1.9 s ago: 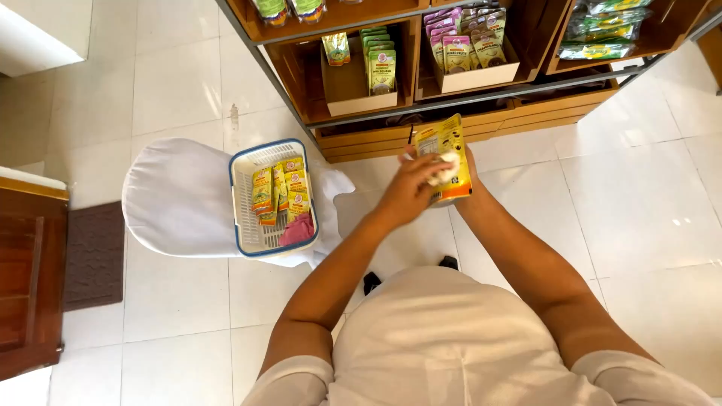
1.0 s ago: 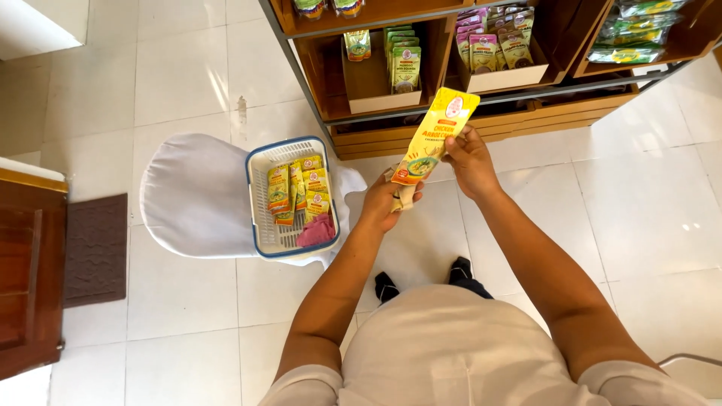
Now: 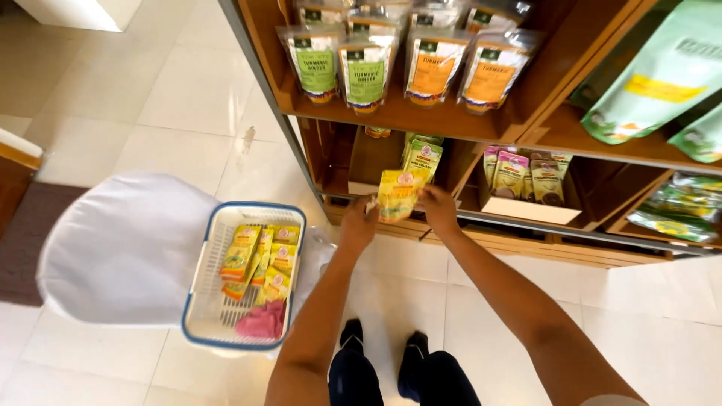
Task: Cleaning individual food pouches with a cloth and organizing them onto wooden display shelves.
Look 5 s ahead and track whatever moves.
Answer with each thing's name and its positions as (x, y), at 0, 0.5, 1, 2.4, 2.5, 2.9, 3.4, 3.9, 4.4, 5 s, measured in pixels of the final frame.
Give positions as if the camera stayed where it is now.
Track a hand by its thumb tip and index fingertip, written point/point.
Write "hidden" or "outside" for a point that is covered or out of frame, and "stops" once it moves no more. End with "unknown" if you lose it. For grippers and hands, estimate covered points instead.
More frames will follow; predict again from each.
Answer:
white wiping cloth: (370, 205) (367, 119) hidden (320, 199) (302, 217) (267, 272) (255, 277) (266, 260) (363, 271) (487, 340)
yellow chicken arroz caldo pouch: (400, 194) (388, 109) (384, 100) (378, 133) stops
yellow chicken arroz caldo pouch: (274, 286) (274, 286) (274, 286) (274, 286) (274, 286) (274, 286) (268, 277) (250, 298) (374, 343) outside
left hand: (378, 209)/(372, 200) (367, 128)/(366, 114) (368, 111)/(365, 102) (323, 208)/(307, 196) (306, 226)/(288, 217) (269, 277)/(255, 265) (259, 285)/(244, 271) (268, 279)/(267, 253) (361, 283)/(363, 260) (466, 347)/(492, 333)
right hand: (416, 192)/(415, 192) (407, 111)/(405, 109) (400, 97)/(401, 89) (326, 198)/(321, 191) (311, 218)/(306, 213) (300, 270)/(298, 262) (289, 270)/(292, 265) (310, 276)/(311, 264) (438, 287)/(432, 276) (571, 369)/(502, 330)

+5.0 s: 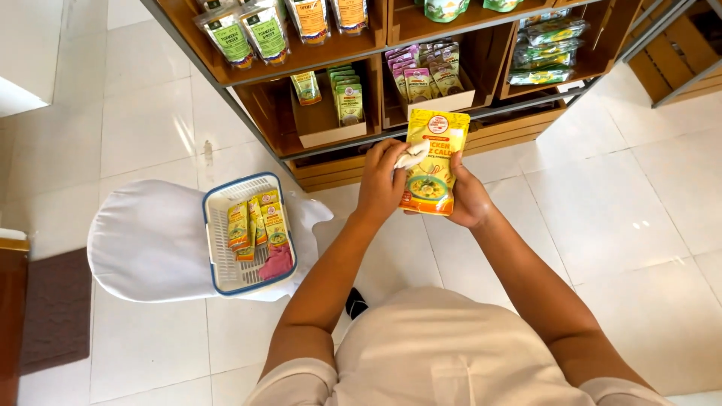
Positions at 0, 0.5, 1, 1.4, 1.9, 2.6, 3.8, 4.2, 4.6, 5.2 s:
white wiping cloth: (412, 156) (438, 135) (426, 136) (423, 158) (385, 162) (385, 202) (326, 143) (318, 118) (309, 97) (312, 105)
yellow chicken arroz caldo pouch: (433, 162) (433, 172) (425, 173) (424, 169) (425, 161) (359, 163) (335, 117) (318, 91) (304, 66) (301, 73)
left hand: (402, 169)/(412, 148) (426, 151)/(446, 132) (414, 152)/(430, 134) (406, 174)/(420, 148) (382, 179)/(383, 155) (376, 216)/(386, 197) (326, 138)/(322, 132) (312, 109)/(307, 101) (301, 83)/(293, 73) (301, 85)/(298, 81)
right hand: (468, 148)/(425, 153) (477, 144)/(417, 152) (466, 148)/(413, 159) (433, 166)/(423, 160) (441, 148)/(415, 156) (392, 155)/(356, 160) (347, 111)/(351, 109) (330, 86)/(333, 84) (316, 60)/(318, 57) (318, 74)/(315, 60)

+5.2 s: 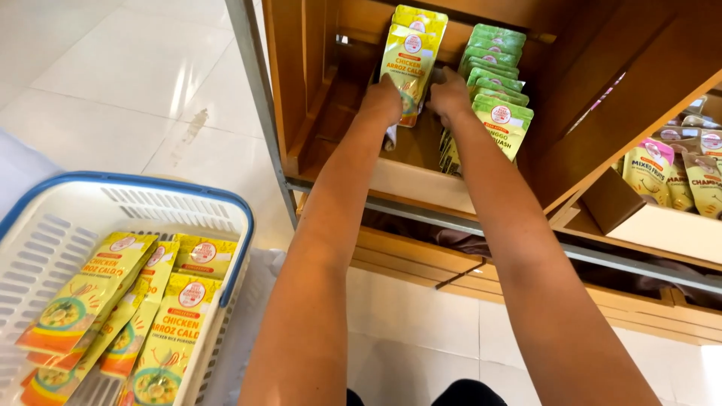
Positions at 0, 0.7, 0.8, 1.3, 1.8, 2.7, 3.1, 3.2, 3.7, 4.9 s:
white wiping cloth: (390, 135) (335, 167) (309, 187) (155, 300) (130, 324) hidden hidden hidden hidden hidden
yellow chicken arroz caldo pouch: (406, 74) (413, 112) stops
yellow chicken arroz caldo pouch: (171, 341) (171, 341) (171, 341) (254, 309) (208, 274) hidden hidden hidden hidden hidden
left hand: (393, 93)/(390, 87) (340, 173)/(321, 158) (316, 199)/(298, 183) (143, 305)/(135, 296) (127, 333)/(123, 313) unknown
right hand: (435, 92)/(439, 68) (358, 186)/(359, 168) (325, 203)/(325, 187) (246, 260)/(254, 256) (249, 272)/(256, 269) outside unknown

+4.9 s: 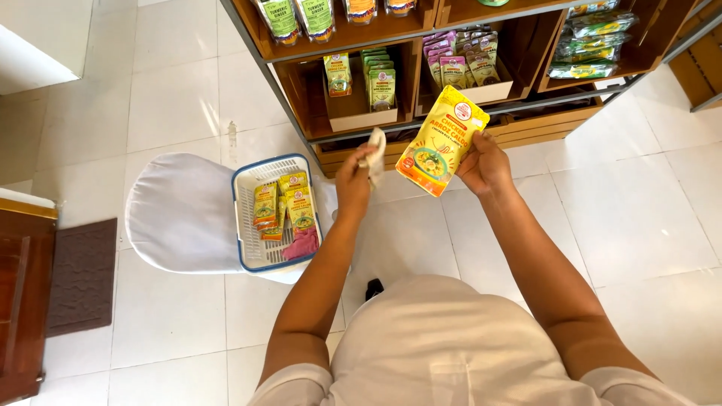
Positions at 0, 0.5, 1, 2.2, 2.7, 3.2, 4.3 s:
white wiping cloth: (375, 155) (466, 182) (426, 132) (400, 169) (353, 132) (342, 93) hidden
yellow chicken arroz caldo pouch: (442, 141) (433, 154) (450, 160) (422, 140) (375, 114) (353, 72) (338, 44)
left hand: (370, 167)/(377, 150) (442, 190)/(466, 184) (414, 152)/(435, 130) (413, 164)/(402, 158) (358, 127)/(355, 129) (341, 92)/(338, 82) (346, 78)/(342, 79)
right hand: (479, 133)/(477, 130) (463, 138)/(417, 137) (479, 136)/(441, 140) (435, 132)/(438, 119) (392, 117)/(391, 118) (367, 71)/(366, 72) (350, 64)/(349, 53)

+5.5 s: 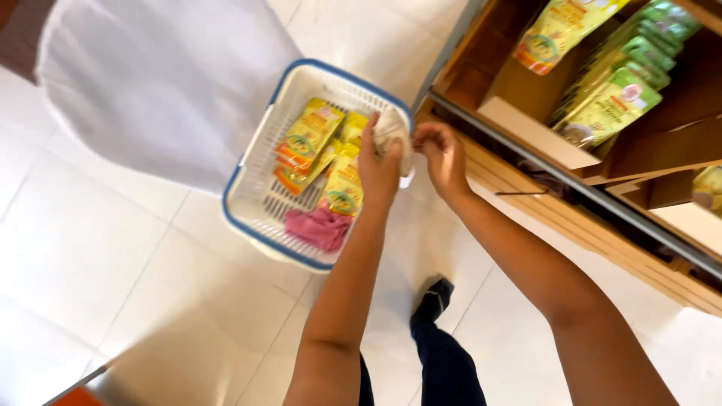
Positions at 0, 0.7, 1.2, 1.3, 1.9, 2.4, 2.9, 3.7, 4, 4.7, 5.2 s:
white wiping cloth: (393, 135) (337, 169) (348, 177) (358, 192) (413, 348) outside outside outside outside outside outside
yellow chicken arroz caldo pouch: (344, 183) (368, 180) (362, 179) (355, 173) outside outside outside outside outside outside outside
left hand: (398, 140)/(373, 109) (335, 179)/(331, 153) (336, 188)/(346, 165) (347, 198)/(363, 185) (406, 352)/(438, 325) outside outside outside outside outside outside
right hand: (425, 142)/(419, 127) (381, 161)/(385, 152) (381, 165)/(383, 158) (395, 170)/(396, 162) outside/(559, 368) outside outside outside outside outside outside

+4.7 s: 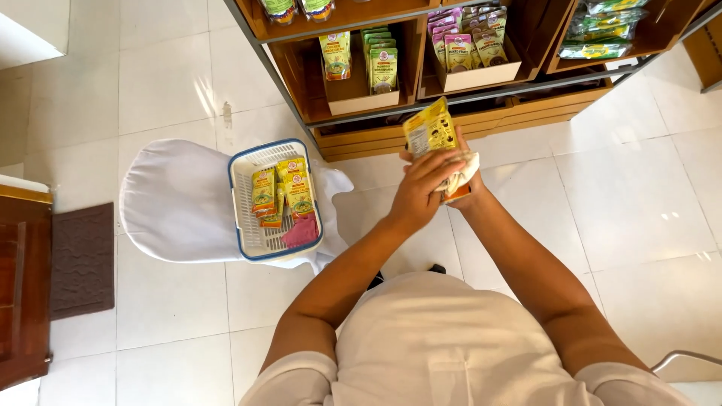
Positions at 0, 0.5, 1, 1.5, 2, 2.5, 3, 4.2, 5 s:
white wiping cloth: (460, 174) (422, 139) (425, 152) (388, 126) hidden hidden hidden (348, 98) (299, 196)
yellow chicken arroz caldo pouch: (435, 144) (433, 159) (469, 121) (426, 107) (370, 76) (347, 38) (346, 39) (343, 81) (343, 81)
left hand: (438, 174)/(461, 158) (400, 148)/(420, 127) (416, 165)/(427, 143) (390, 134)/(382, 112) (359, 93)/(355, 87) (330, 48)/(327, 41) (352, 67)/(346, 65) (352, 112)/(345, 93) (301, 202)/(291, 193)
right hand: (469, 128)/(425, 131) (470, 142)/(427, 137) (478, 111)/(450, 111) (437, 103)/(436, 98) (378, 75)/(381, 70) (355, 39)/(356, 36) (358, 39)/(356, 37) (356, 85)/(346, 78) (324, 185)/(323, 182)

